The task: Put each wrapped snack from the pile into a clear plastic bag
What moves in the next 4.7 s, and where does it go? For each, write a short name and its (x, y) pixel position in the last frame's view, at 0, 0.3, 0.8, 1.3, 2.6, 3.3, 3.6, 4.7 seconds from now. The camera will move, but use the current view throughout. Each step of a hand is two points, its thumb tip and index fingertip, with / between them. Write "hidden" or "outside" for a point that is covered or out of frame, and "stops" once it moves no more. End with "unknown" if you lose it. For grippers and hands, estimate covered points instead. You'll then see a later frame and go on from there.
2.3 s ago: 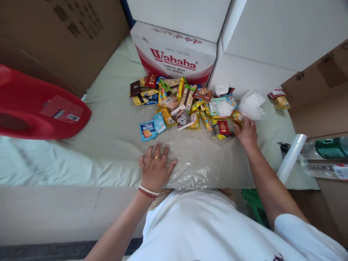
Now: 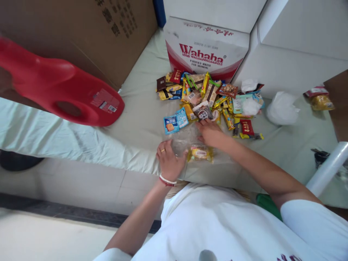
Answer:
yellow wrapped cake snack: (200, 154) (194, 154) (193, 150) (195, 150) (316, 111) (316, 102) (316, 98) (316, 98)
clear plastic bag: (195, 146) (191, 149) (200, 152) (201, 151) (316, 111) (316, 102) (316, 98) (316, 98)
clear plastic bag: (251, 107) (251, 107) (251, 107) (251, 107) (251, 107) (251, 107) (251, 107) (221, 151)
left hand: (182, 150)/(171, 140) (182, 146)/(173, 139) (196, 157)/(200, 151) (200, 160)/(203, 151) (183, 159)/(184, 157) (184, 160)/(186, 157) (183, 159)/(185, 157) (208, 151)/(208, 152)
right hand: (199, 135)/(197, 128) (201, 149)/(193, 148) (205, 166)/(196, 165) (208, 149)/(206, 149) (322, 110)/(318, 112) unknown

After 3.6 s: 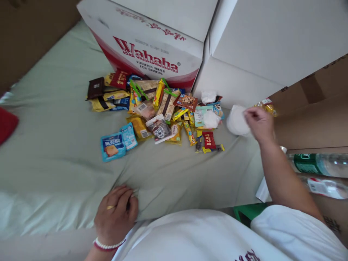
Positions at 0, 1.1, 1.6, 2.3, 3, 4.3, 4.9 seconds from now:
clear plastic bag: (211, 119) (182, 173) (161, 183) (153, 214) (162, 179) (162, 190) (160, 195)
clear plastic bag: hidden (200, 144) (204, 141) (216, 107) stops
left hand: (134, 194)/(135, 192) (162, 184)/(163, 183) (133, 189)/(134, 189) (136, 219)/(137, 191) (136, 198)/(140, 192) (160, 186)/(160, 181) (163, 179)/(162, 175)
right hand: (232, 119)/(233, 116) (190, 170)/(191, 167) (203, 154)/(203, 147) (170, 172)/(167, 158) (170, 180)/(175, 175) (177, 171)/(177, 169) (174, 173)/(175, 169)

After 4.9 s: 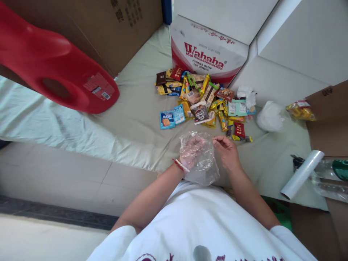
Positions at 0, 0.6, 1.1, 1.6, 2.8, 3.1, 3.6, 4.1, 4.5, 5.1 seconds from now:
clear plastic bag: (199, 157) (202, 151) (224, 129) (207, 159) (208, 156) (210, 154) (210, 154) (210, 154) (210, 154) (207, 152)
yellow wrapped cake snack: hidden hidden hidden (238, 119) (238, 119) (238, 119) (235, 115) (220, 150) (207, 154) (207, 154)
left hand: (207, 142)/(201, 143) (201, 139)/(199, 140) (193, 136)/(186, 118) (177, 159)/(182, 152) (190, 163)/(194, 149) (187, 166)/(193, 150) (189, 175)/(192, 148) (189, 174)/(192, 146) (175, 165)/(189, 159) (182, 147)/(179, 154)
right hand: (213, 141)/(213, 141) (223, 136)/(224, 137) (274, 122)/(277, 122) (247, 163)/(241, 162) (213, 154)/(207, 152) (242, 113)/(238, 109) (234, 120)/(237, 113) (224, 154)/(222, 147) (220, 181)/(215, 168) (230, 153)/(227, 157)

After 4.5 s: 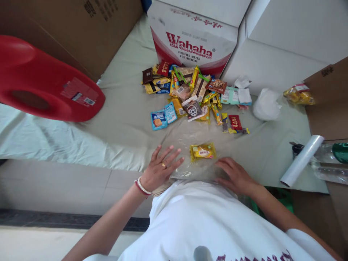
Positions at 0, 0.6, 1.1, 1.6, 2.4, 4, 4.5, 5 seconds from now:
clear plastic bag: (197, 152) (201, 149) (198, 142) (191, 146) (216, 152) hidden hidden (289, 92)
yellow wrapped cake snack: (203, 152) (203, 152) (203, 152) (196, 149) (208, 151) hidden hidden (289, 92)
left hand: (171, 166)/(185, 158) (176, 147)/(174, 154) (183, 142)/(175, 131) (179, 140)/(179, 141) (204, 157)/(209, 149) (174, 157)/(178, 154) (168, 158)/(169, 157) (168, 158)/(171, 156)
right hand: (218, 177)/(212, 164) (226, 148)/(224, 151) (202, 129)/(200, 119) (202, 150)/(197, 149) (227, 146)/(224, 140) unknown

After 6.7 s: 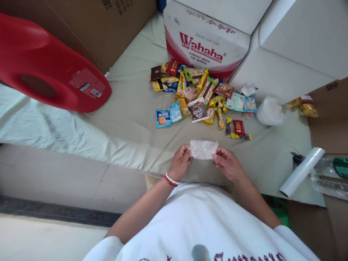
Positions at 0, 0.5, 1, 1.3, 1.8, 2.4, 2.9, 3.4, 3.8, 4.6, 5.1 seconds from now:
clear plastic bag: (204, 149) (204, 152) (204, 148) (208, 153) (219, 173) (216, 159) (220, 157) (227, 152) (215, 144) (205, 139) (202, 138)
left hand: (192, 147)/(190, 154) (198, 160)/(198, 162) (203, 153)/(200, 159) (189, 146)/(189, 155) (217, 154)/(215, 149) (200, 150)/(202, 150) (211, 157)/(205, 162) (225, 158)/(218, 149) (209, 145)/(203, 149) (198, 138)/(195, 147) (207, 156)/(199, 145)
right hand: (212, 156)/(214, 157) (219, 150)/(214, 157) (209, 157)/(205, 159) (226, 153)/(224, 155) (229, 158)/(225, 161) (233, 156)/(228, 156) (232, 147)/(229, 147) (229, 142)/(228, 143) (227, 143)/(232, 133) (208, 160)/(205, 161) (206, 163)/(203, 157)

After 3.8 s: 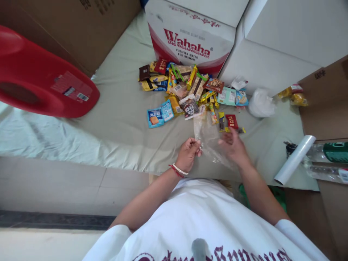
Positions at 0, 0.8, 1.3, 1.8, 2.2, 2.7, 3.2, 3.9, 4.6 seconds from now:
clear plastic bag: (210, 139) (199, 136) (195, 135) (196, 140) (191, 137) (189, 138) (202, 150) (207, 149) (205, 148)
left hand: (201, 140)/(196, 145) (190, 135)/(188, 144) (200, 152)/(192, 141) (198, 149)/(195, 147) (196, 145)/(197, 150) (199, 150)/(192, 147) (177, 159)/(171, 157) (205, 146)/(200, 152) (189, 151)/(191, 149)
right hand: (220, 138)/(225, 127) (202, 155)/(199, 157) (200, 158)/(197, 153) (209, 146)/(208, 147) (200, 153)/(200, 153) (202, 157)/(201, 157) (225, 145)/(228, 147) (217, 149)/(215, 148) (226, 145)/(222, 154)

